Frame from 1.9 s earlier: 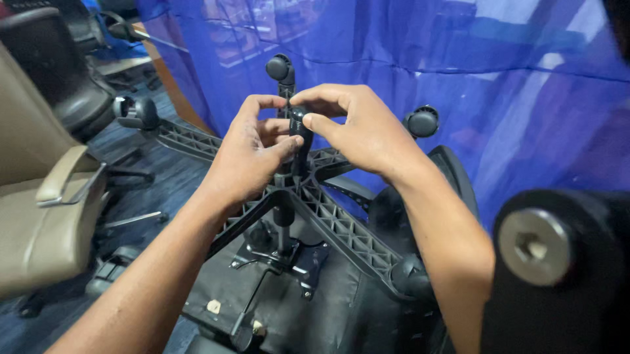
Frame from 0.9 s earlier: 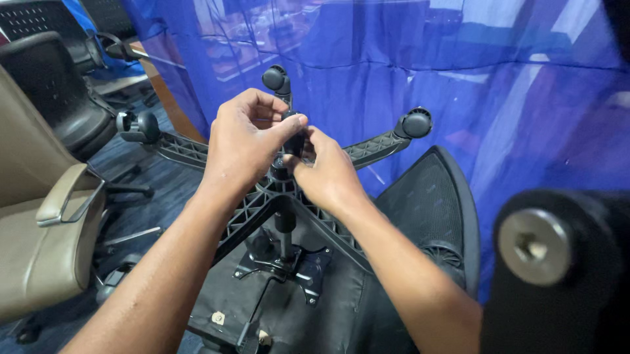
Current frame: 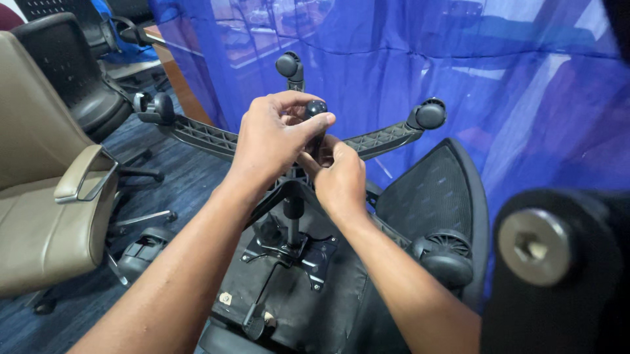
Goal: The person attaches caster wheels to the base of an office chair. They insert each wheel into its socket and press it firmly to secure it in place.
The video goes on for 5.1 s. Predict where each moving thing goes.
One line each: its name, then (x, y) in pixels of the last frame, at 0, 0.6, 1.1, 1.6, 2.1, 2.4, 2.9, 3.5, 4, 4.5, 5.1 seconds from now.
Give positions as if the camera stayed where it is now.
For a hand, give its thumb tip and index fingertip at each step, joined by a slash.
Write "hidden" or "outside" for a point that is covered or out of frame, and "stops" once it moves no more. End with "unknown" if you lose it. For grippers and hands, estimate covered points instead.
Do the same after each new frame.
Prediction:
left hand: (326, 122)/(316, 110) (325, 123)/(317, 105) (333, 124)/(327, 104) (330, 120)/(328, 90) (327, 115)/(325, 94) (329, 112)/(316, 87) (341, 127)/(329, 110) (332, 127)/(321, 120) (329, 127)/(319, 115) (329, 123)/(322, 109) (333, 119)/(318, 108)

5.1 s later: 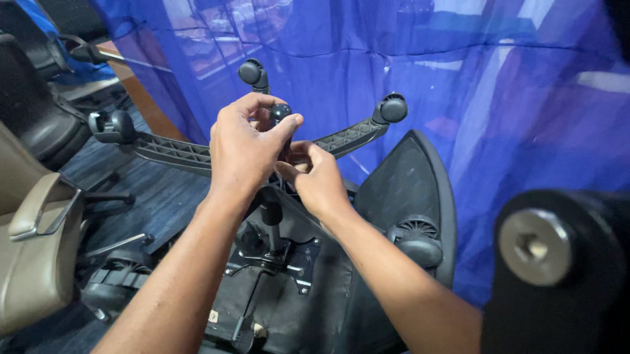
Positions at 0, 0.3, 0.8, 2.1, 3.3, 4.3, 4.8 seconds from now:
black-handled screwdriver: (282, 132) (281, 128) (279, 128) (285, 134) (278, 119) (276, 111) (270, 107)
black five-spoke chair base with casters: (270, 179) (270, 179) (270, 179) (270, 179) (257, 170) (247, 166) (255, 167)
left hand: (293, 123)/(277, 113) (285, 113)/(284, 100) (289, 114)/(285, 102) (293, 124)/(280, 102) (278, 109)/(266, 98) (279, 110)/(267, 91) (269, 110)/(253, 97)
right hand: (276, 166)/(281, 156) (276, 159)/(276, 152) (270, 158)/(280, 148) (271, 164)/(281, 155) (273, 158)/(271, 146) (273, 156)/(272, 136) (267, 150)/(265, 139)

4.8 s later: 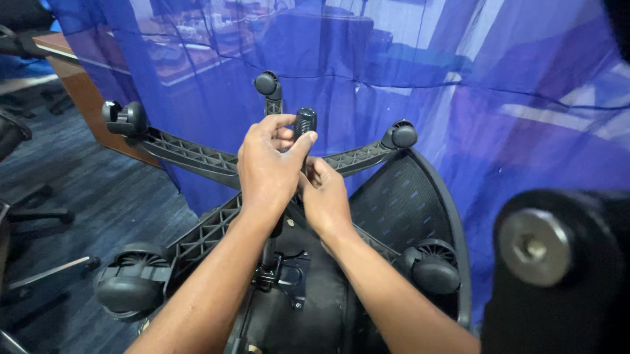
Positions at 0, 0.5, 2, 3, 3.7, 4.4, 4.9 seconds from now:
black-handled screwdriver: (305, 134) (308, 138) (301, 135) (306, 137) (293, 143) (290, 143) (287, 143)
left hand: (313, 138)/(294, 124) (316, 142)/(303, 132) (309, 136)/(293, 126) (314, 131)/(302, 120) (308, 137)/(295, 130) (291, 127)/(293, 113) (293, 127)/(300, 108)
right hand: (294, 174)/(292, 163) (295, 177)/(297, 163) (289, 173)/(293, 161) (289, 174)/(298, 170) (285, 174)/(284, 168) (288, 172)/(280, 159) (282, 179)/(283, 163)

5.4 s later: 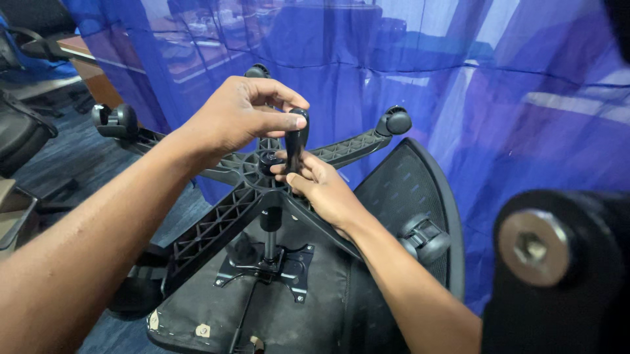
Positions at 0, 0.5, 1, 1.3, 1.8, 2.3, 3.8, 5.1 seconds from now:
black-handled screwdriver: (295, 140) (301, 135) (293, 133) (290, 130) (287, 128) (290, 128) (285, 126) (294, 126)
left hand: (298, 126)/(301, 111) (311, 120)/(311, 109) (304, 117)/(306, 105) (293, 111)/(299, 100) (283, 116)/(297, 103) (286, 110)/(295, 99) (280, 111)/(292, 96) (294, 104)/(292, 103)
right hand: (287, 178)/(277, 154) (290, 172)/(289, 159) (285, 171)/(295, 156) (289, 165)/(286, 150) (287, 160)/(284, 150) (284, 163)/(286, 152) (284, 155)/(278, 141) (286, 162)/(293, 147)

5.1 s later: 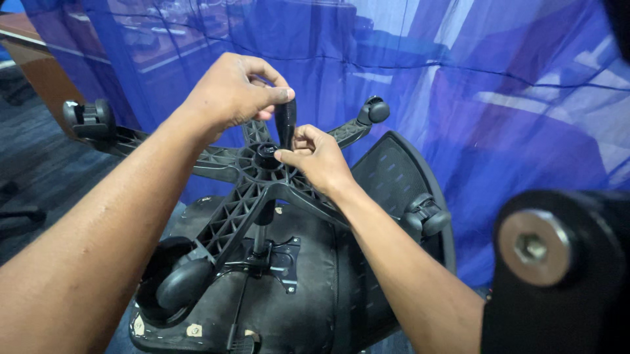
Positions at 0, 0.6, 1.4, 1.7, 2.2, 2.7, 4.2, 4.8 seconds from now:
left hand: (288, 96)/(285, 95) (292, 101)/(295, 83) (291, 101)/(289, 91) (296, 105)/(298, 85) (295, 94)/(295, 88) (288, 96)/(282, 92) (294, 95)/(292, 86) (290, 98)/(291, 88)
right hand: (278, 154)/(283, 140) (281, 154)/(278, 141) (278, 155)/(291, 150) (277, 153)/(271, 139) (277, 153)/(274, 142) (281, 159)/(280, 146) (269, 157)/(280, 146) (274, 160)/(274, 149)

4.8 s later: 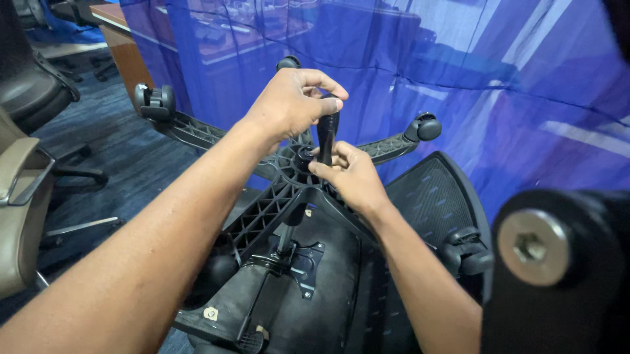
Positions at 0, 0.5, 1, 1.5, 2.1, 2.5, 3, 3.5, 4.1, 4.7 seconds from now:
black-handled screwdriver: (328, 129) (332, 133) (337, 130) (352, 141) (337, 138) (324, 139) (326, 147) (327, 143) (331, 145) (332, 144)
black five-spoke chair base with casters: (303, 169) (304, 169) (305, 168) (305, 171) (309, 177) (305, 181) (308, 186) (309, 181) (313, 186) (307, 185)
left hand: (338, 109)/(341, 100) (345, 113)/(343, 103) (351, 113)/(352, 99) (353, 124)/(354, 114) (347, 117)/(352, 106) (338, 116)/(335, 112) (345, 126)/(340, 120) (340, 124)/(335, 114) (336, 132)/(352, 119) (346, 133)/(348, 122)
right hand: (311, 167)/(313, 155) (309, 167)/(316, 157) (318, 164)/(333, 159) (342, 168)/(329, 152) (318, 176)/(321, 162) (316, 181)/(317, 167) (313, 184)/(321, 170) (332, 173)/(315, 170) (330, 175)/(318, 165) (321, 176)/(321, 162)

